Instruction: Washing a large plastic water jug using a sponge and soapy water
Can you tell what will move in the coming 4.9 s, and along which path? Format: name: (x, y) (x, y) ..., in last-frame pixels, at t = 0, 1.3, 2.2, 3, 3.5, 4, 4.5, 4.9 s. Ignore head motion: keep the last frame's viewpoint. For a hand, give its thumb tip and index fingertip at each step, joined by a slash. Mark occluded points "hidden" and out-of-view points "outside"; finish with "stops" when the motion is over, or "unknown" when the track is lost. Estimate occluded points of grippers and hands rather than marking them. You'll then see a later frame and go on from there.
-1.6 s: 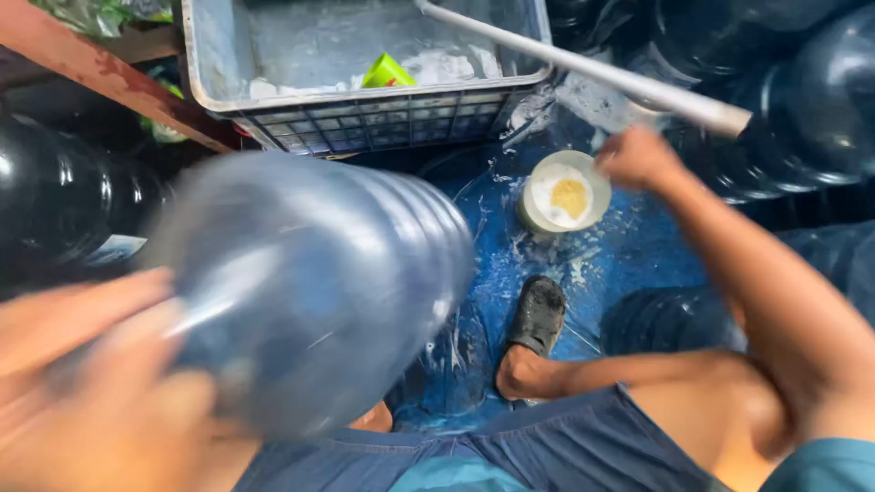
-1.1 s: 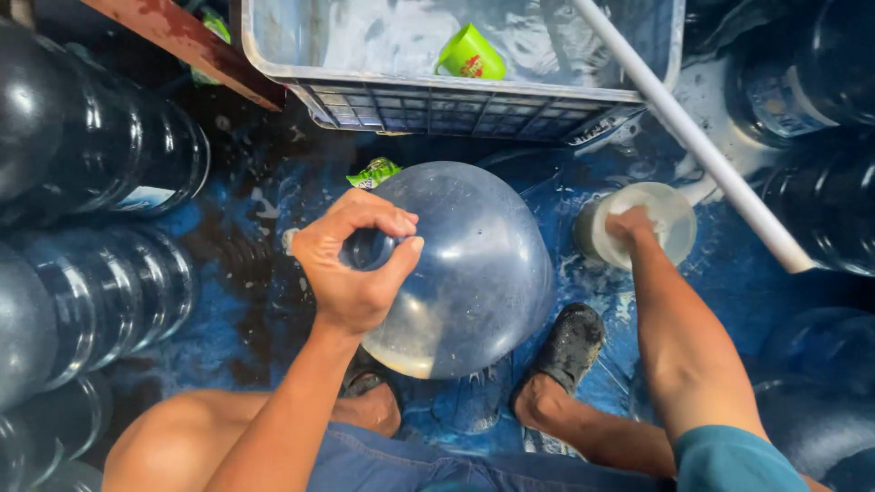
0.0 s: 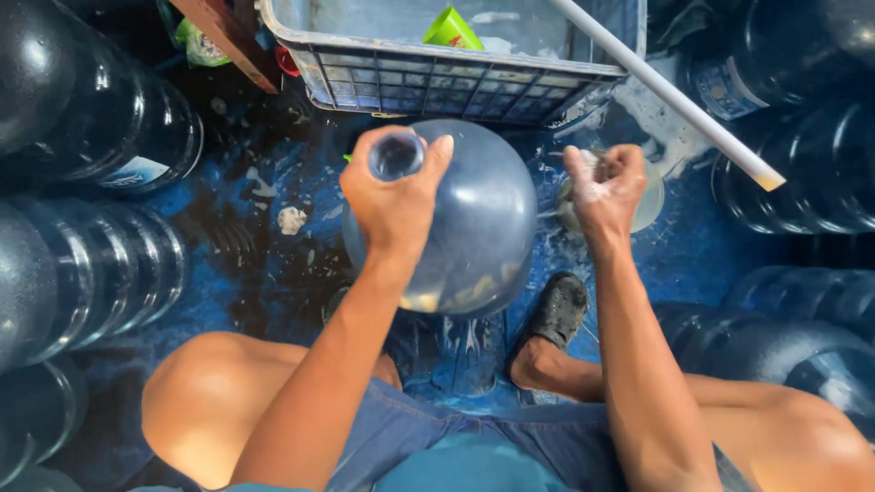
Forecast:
large translucent blue water jug: (444, 219) (448, 224) (455, 231) (468, 253) (472, 269) (477, 269) (485, 278) (454, 262)
small soapy scrubbing sponge: (599, 167) (506, 230) (459, 255) (483, 212) (502, 201) (485, 194) (444, 233) (485, 205)
left hand: (446, 150)/(414, 141) (437, 169)/(424, 164) (460, 187)/(444, 182) (497, 227)/(455, 220) (511, 294)/(458, 253) (511, 291)/(463, 250) (513, 300)/(477, 265) (463, 254)/(427, 229)
right hand: (569, 153)/(601, 161) (533, 260)/(502, 223) (476, 292)/(440, 259) (507, 248)/(473, 207) (533, 254)/(492, 194) (523, 244)/(471, 191) (500, 264)/(443, 236) (532, 241)/(472, 208)

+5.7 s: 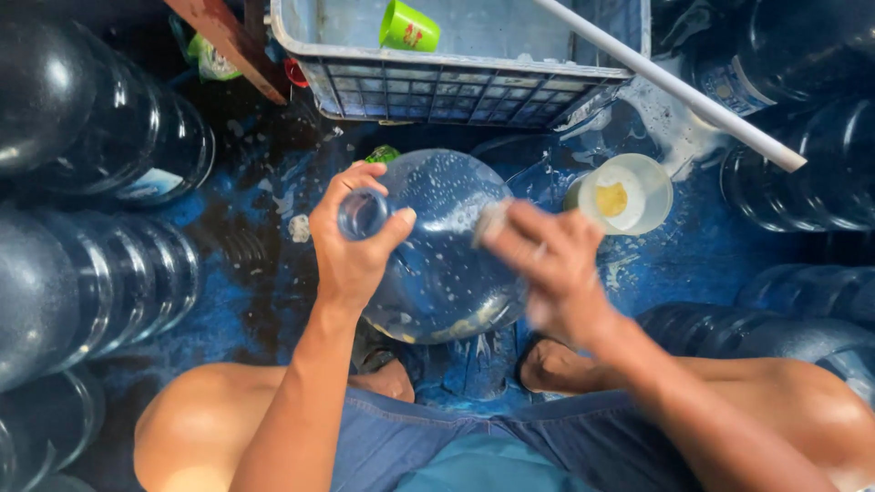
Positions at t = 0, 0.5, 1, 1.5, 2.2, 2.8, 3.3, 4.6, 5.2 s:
large translucent blue water jug: (435, 246) (430, 226) (426, 218) (423, 213) (428, 208) (424, 208) (422, 206) (409, 223) (420, 233)
small soapy scrubbing sponge: (489, 224) (480, 271) (467, 247) (439, 288) (404, 283) (481, 237) (447, 270) (453, 188) (495, 194)
left hand: (416, 214)/(386, 198) (374, 183)/(343, 176) (359, 168)/(329, 165) (347, 162)/(316, 164) (352, 151)/(321, 162) (340, 154)/(313, 168) (342, 147)/(317, 167) (384, 159)/(352, 176) (403, 189)/(368, 183)
right hand: (529, 258)/(480, 227) (490, 337)/(465, 275) (479, 321)/(454, 251) (453, 323)/(421, 306) (449, 299)/(395, 293) (488, 275)/(471, 236) (458, 316)/(442, 287) (486, 237)/(434, 188) (513, 227)/(484, 188)

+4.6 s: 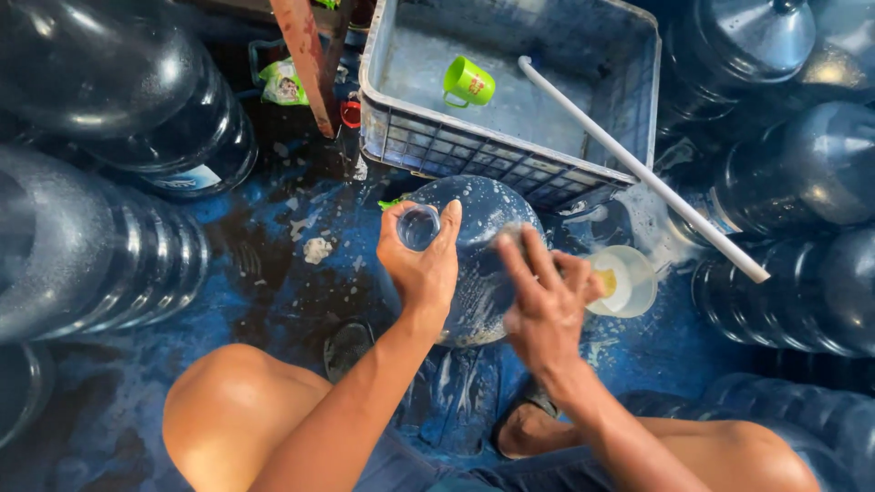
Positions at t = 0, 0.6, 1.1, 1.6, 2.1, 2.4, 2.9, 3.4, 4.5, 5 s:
large translucent blue water jug: (465, 260) (471, 271) (481, 276) (488, 296) (484, 308) (482, 301) (472, 288) (473, 298) (498, 294) (498, 302)
small soapy scrubbing sponge: (511, 238) (545, 250) (507, 321) (567, 291) (528, 337) (520, 315) (537, 319) (555, 284) (528, 303) (556, 279)
left hand: (457, 203)/(426, 211) (465, 231)/(437, 220) (450, 225)/(432, 210) (466, 253)/(458, 228) (465, 270)/(468, 243) (476, 242)/(466, 215) (453, 207)/(439, 190) (467, 216)/(454, 202) (509, 278)/(503, 260) (505, 299)/(500, 275)
right hand: (528, 285)/(499, 234) (554, 280)/(538, 242) (508, 370)/(492, 325) (566, 317)/(571, 286) (537, 359)/(528, 332) (523, 385)/(511, 321) (533, 344)/(521, 319) (555, 316)/(552, 282) (547, 343)/(512, 304) (577, 317)/(552, 274)

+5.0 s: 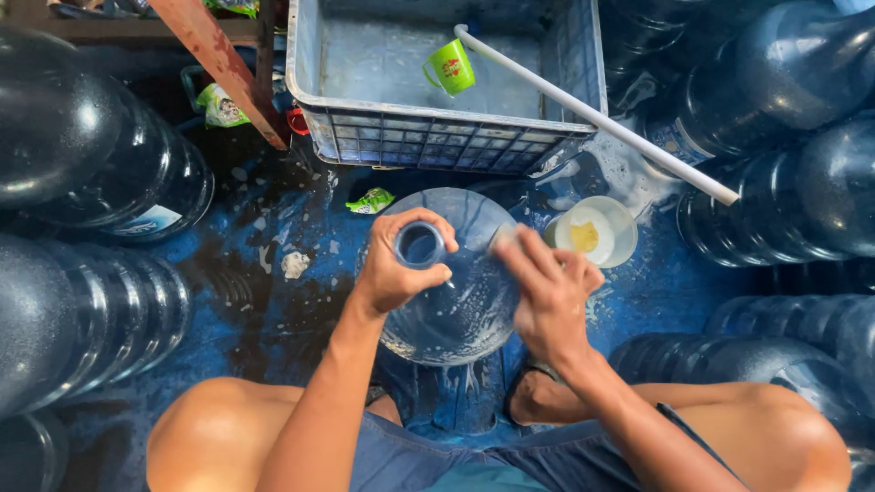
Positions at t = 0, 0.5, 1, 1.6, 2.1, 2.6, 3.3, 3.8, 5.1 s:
large translucent blue water jug: (448, 276) (450, 281) (450, 282) (445, 271) (438, 265) (435, 262) (425, 254) (444, 235) (432, 248)
small soapy scrubbing sponge: (503, 242) (475, 218) (457, 223) (497, 253) (509, 291) (484, 281) (578, 224) (583, 234) (429, 283)
left hand: (455, 272)/(445, 249) (457, 280)/(450, 251) (460, 282)/(456, 249) (432, 270)/(424, 236) (415, 251)/(399, 222) (412, 239)/(394, 215) (374, 244)/(360, 210) (385, 191)/(356, 167) (374, 189)/(358, 177)
right hand: (530, 275)/(497, 238) (502, 257)/(460, 211) (480, 266)/(445, 227) (516, 281)/(481, 250) (512, 325)/(497, 297) (490, 308)/(467, 286) (573, 241)/(579, 212) (579, 241)/(581, 233) (463, 311)/(428, 287)

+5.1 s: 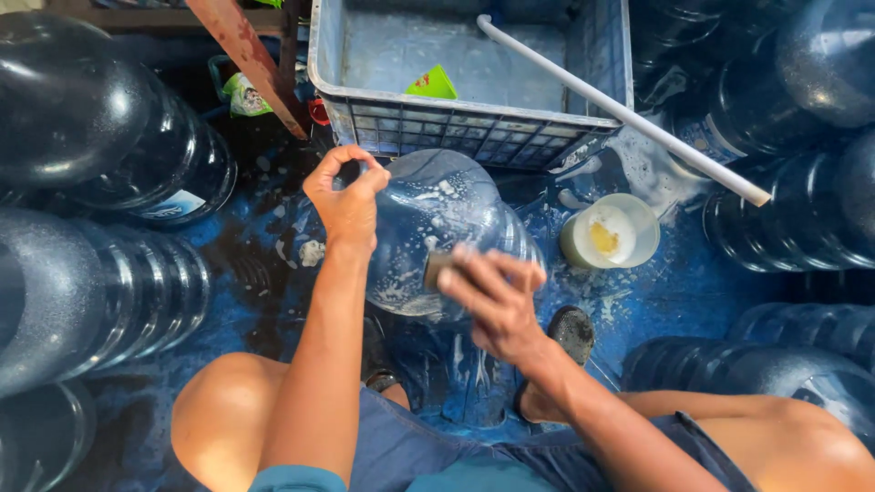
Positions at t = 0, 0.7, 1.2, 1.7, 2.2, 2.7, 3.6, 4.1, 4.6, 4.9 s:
large translucent blue water jug: (446, 236) (447, 258) (457, 267) (463, 282) (474, 292) (477, 297) (469, 281) (465, 270) (447, 260) (445, 265)
small soapy scrubbing sponge: (440, 271) (482, 225) (455, 283) (495, 237) (502, 211) (469, 223) (467, 217) (520, 246) (513, 290) (515, 289)
left hand: (390, 177)/(374, 164) (424, 202)/(415, 188) (436, 223)/(430, 212) (457, 256)/(451, 241) (474, 273)/(471, 257) (479, 287)/(476, 271) (449, 250)/(445, 238) (440, 235)/(436, 224) (418, 210)/(406, 201) (421, 218)/(410, 206)
right hand: (473, 299)/(439, 274) (515, 252)/(468, 223) (507, 304)/(448, 280) (524, 285)/(488, 232) (524, 253)/(501, 209) (514, 253)/(463, 222) (503, 247)/(466, 216) (540, 276)/(518, 243) (515, 336)/(508, 294) (516, 319)/(507, 293)

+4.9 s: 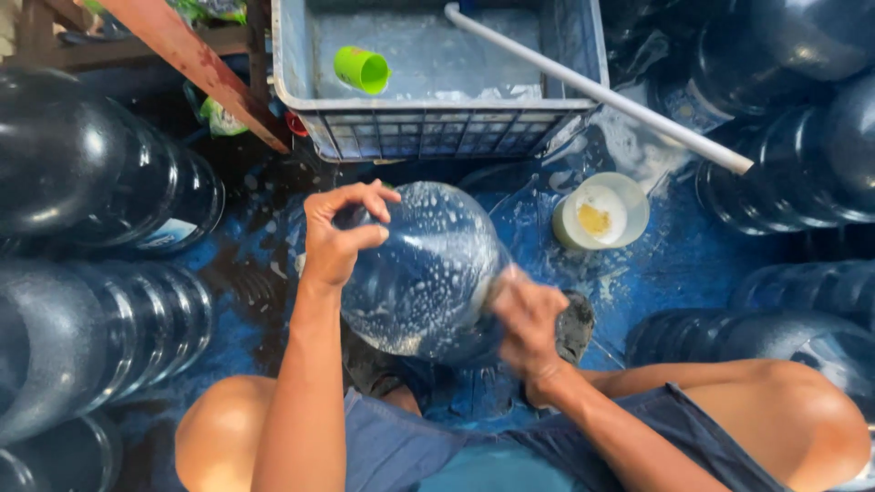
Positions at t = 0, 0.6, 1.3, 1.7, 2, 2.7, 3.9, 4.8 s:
large translucent blue water jug: (421, 272) (411, 284) (427, 272) (423, 269) (420, 270) (422, 289) (428, 298) (411, 289)
small soapy scrubbing sponge: (495, 288) (462, 280) (463, 266) (433, 292) (459, 266) (483, 249) (444, 288) (470, 313)
left hand: (393, 228)/(379, 217) (394, 200)/(371, 194) (403, 222)/(385, 213) (394, 220)/(377, 210) (392, 222)/(377, 207) (392, 249)/(386, 229) (423, 281)/(411, 256) (391, 217)/(371, 204)
right hand: (499, 318)/(487, 294) (478, 311)/(459, 282) (493, 292)/(457, 270) (470, 323)/(429, 300) (476, 307)/(460, 282) (491, 287)/(481, 250) (499, 325)/(435, 292) (488, 349)/(463, 321)

